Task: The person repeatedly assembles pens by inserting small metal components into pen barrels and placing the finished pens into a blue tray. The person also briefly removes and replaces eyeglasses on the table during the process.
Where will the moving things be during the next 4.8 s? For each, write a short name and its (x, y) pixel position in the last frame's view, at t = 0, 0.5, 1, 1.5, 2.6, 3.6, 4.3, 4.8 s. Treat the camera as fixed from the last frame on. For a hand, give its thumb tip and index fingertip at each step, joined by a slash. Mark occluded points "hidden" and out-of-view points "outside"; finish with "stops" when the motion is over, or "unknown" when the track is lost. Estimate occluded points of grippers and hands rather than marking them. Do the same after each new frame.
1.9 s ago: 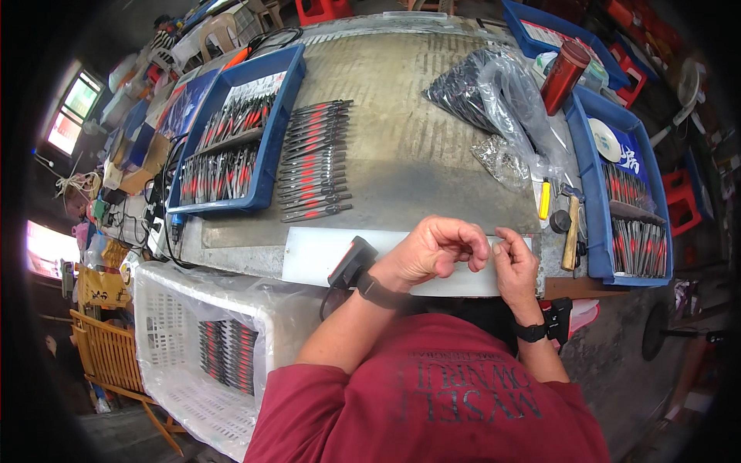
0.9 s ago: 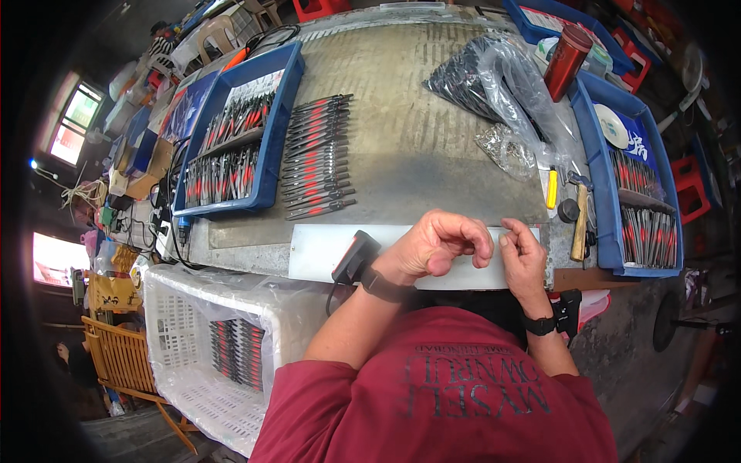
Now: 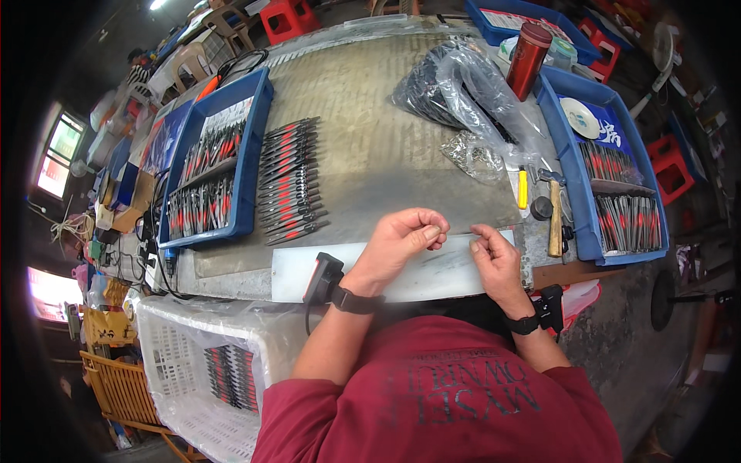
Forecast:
thin-framed eyeglasses: hidden hidden hidden hidden (490, 402) (342, 129) (348, 115) (348, 115)
left hand: (437, 231)/(442, 227) (441, 234)/(444, 227) (410, 220)/(411, 218) (378, 374)/(370, 328) (383, 392)/(387, 382) (356, 162)/(360, 158) (354, 157)/(354, 151) (256, 137)/(248, 132)

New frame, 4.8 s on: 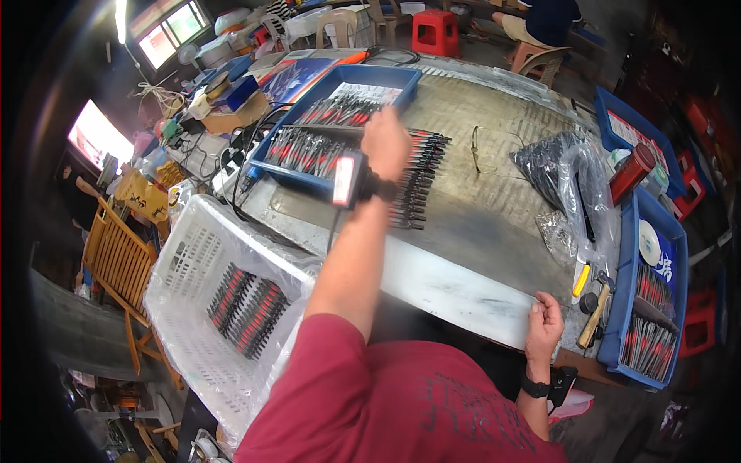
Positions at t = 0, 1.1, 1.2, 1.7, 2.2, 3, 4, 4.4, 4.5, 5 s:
slim black and red pen barrel half: hidden hidden hidden (469, 136) (524, 269) (518, 295) (512, 304) (517, 312) stops
slim black and red pen barrel half: hidden hidden hidden hidden hidden hidden hidden (598, 324) (565, 323) (524, 314)
left hand: (396, 124)/(390, 117) (336, 159)/(331, 159) (327, 147)/(322, 150) (469, 126)/(470, 127) (529, 265)/(528, 263) (510, 300)/(520, 293) (509, 311)/(513, 302) (519, 313)/(519, 310) (524, 311)/(525, 311) (523, 303)/(523, 307)
right hand: (535, 306)/(536, 295) (535, 308)/(537, 296) (534, 308)/(537, 297) (533, 301)/(533, 292) (526, 303)/(520, 306) (631, 321)/(630, 320) (635, 337)/(639, 338) (596, 330)/(595, 327) (563, 326)/(562, 324) (522, 318)/(518, 313)

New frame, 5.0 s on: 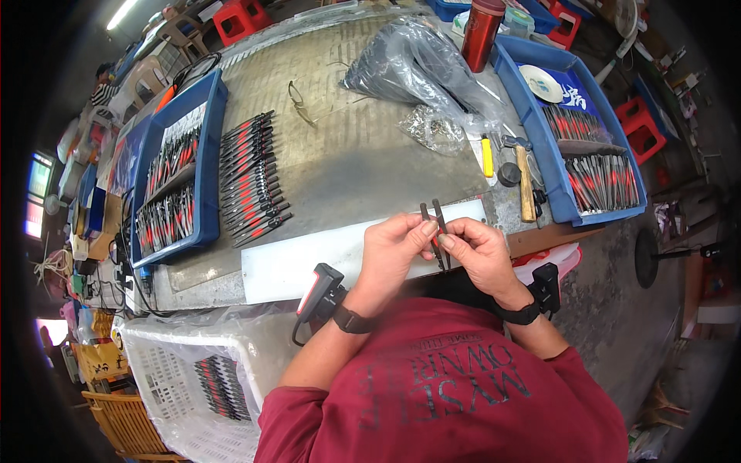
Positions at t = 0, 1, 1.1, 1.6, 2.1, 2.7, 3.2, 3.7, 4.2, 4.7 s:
slim black and red pen barrel half: (431, 235) (431, 234) (431, 234) (431, 234) (426, 246) (434, 220) (424, 208) (419, 216) (418, 219) (416, 211)
slim black and red pen barrel half: (442, 233) (437, 234) (437, 234) (436, 234) (431, 247) (439, 223) (428, 211) (421, 220) (420, 223) (418, 215)
left hand: (431, 224)/(435, 228) (431, 226)/(435, 226) (431, 226)/(435, 226) (431, 226)/(434, 227) (433, 233)/(430, 241) (439, 229)/(435, 216) (422, 222)/(418, 211) (416, 226)/(404, 226) (416, 231)/(409, 221) (416, 223)/(406, 222)
right hand: (442, 238)/(436, 235) (438, 240)/(428, 240) (438, 240)/(428, 240) (437, 241)/(428, 244) (447, 220)/(449, 224) (447, 210)/(449, 217) (445, 187)/(449, 199) (466, 118)/(464, 109) (460, 122)/(455, 108) (464, 122)/(460, 114)

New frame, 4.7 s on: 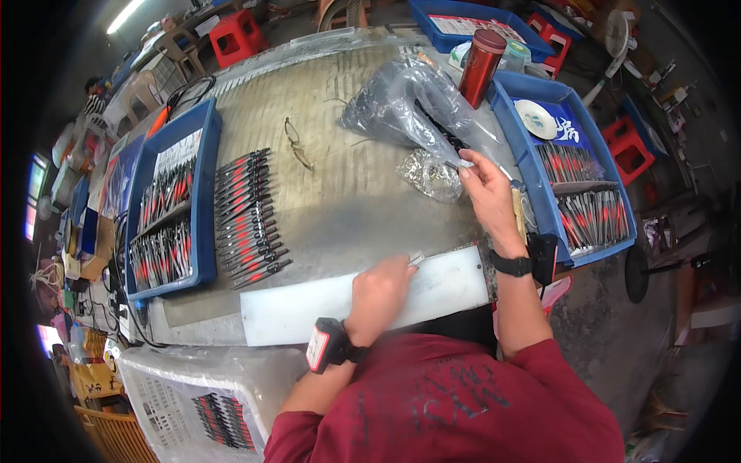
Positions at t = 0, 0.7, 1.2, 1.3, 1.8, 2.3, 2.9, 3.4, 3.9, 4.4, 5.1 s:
slim black and red pen barrel half: (413, 258) (422, 261) (427, 266) (426, 265) (424, 266) (423, 267) (429, 267) hidden hidden hidden hidden
slim black and red pen barrel half: (416, 262) (425, 268) (430, 274) (429, 273) (427, 274) (425, 276) (431, 277) hidden hidden hidden hidden
short black pen end piece: hidden (449, 239) (462, 249) (459, 250) (454, 258) (443, 267) (444, 269) (442, 279) (447, 277) (444, 284) (424, 259)
left hand: (413, 270)/(404, 269) (419, 275)/(408, 271) (425, 281)/(413, 275) (425, 283)/(412, 275) (422, 283)/(411, 274) (422, 287)/(413, 272) (422, 285)/(421, 269) (425, 291)/(420, 280) (431, 289)/(425, 279) (431, 296)/(424, 285) (410, 273)/(404, 267)
right hand: (462, 168)/(457, 158) (448, 250)/(441, 239) (464, 242)/(459, 239) (463, 246)/(457, 239) (459, 261)/(454, 248) (449, 266)/(444, 256) (449, 275)/(446, 260) (446, 284)/(442, 271) (453, 281)/(451, 269) (450, 288)/(447, 275) (469, 237)/(464, 219)

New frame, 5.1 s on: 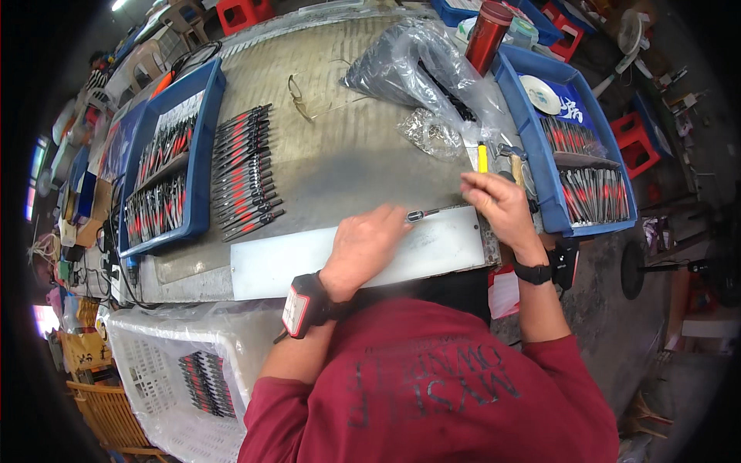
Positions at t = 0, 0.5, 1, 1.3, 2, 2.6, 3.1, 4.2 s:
right hand: (467, 195)/(463, 177) (446, 143)/(446, 136) (442, 145)/(440, 140) (445, 145)/(446, 144) (452, 138)/(454, 136) (448, 141)/(450, 142) (447, 156)/(443, 159) (428, 213)/(429, 210)

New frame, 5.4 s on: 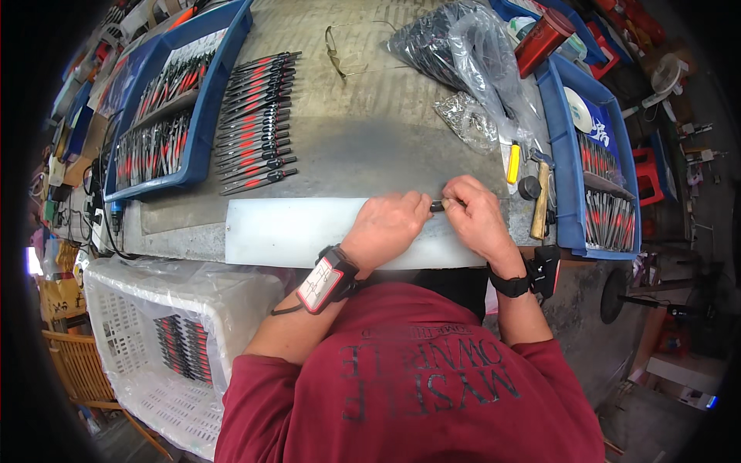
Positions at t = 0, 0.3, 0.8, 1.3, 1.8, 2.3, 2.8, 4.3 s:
right hand: (450, 203)/(449, 201) (447, 203)/(451, 200) (489, 135)/(491, 132) (477, 127)/(480, 129) (483, 126)/(486, 127) (477, 128)/(480, 129) (476, 127)/(478, 126) (451, 206)/(452, 201)

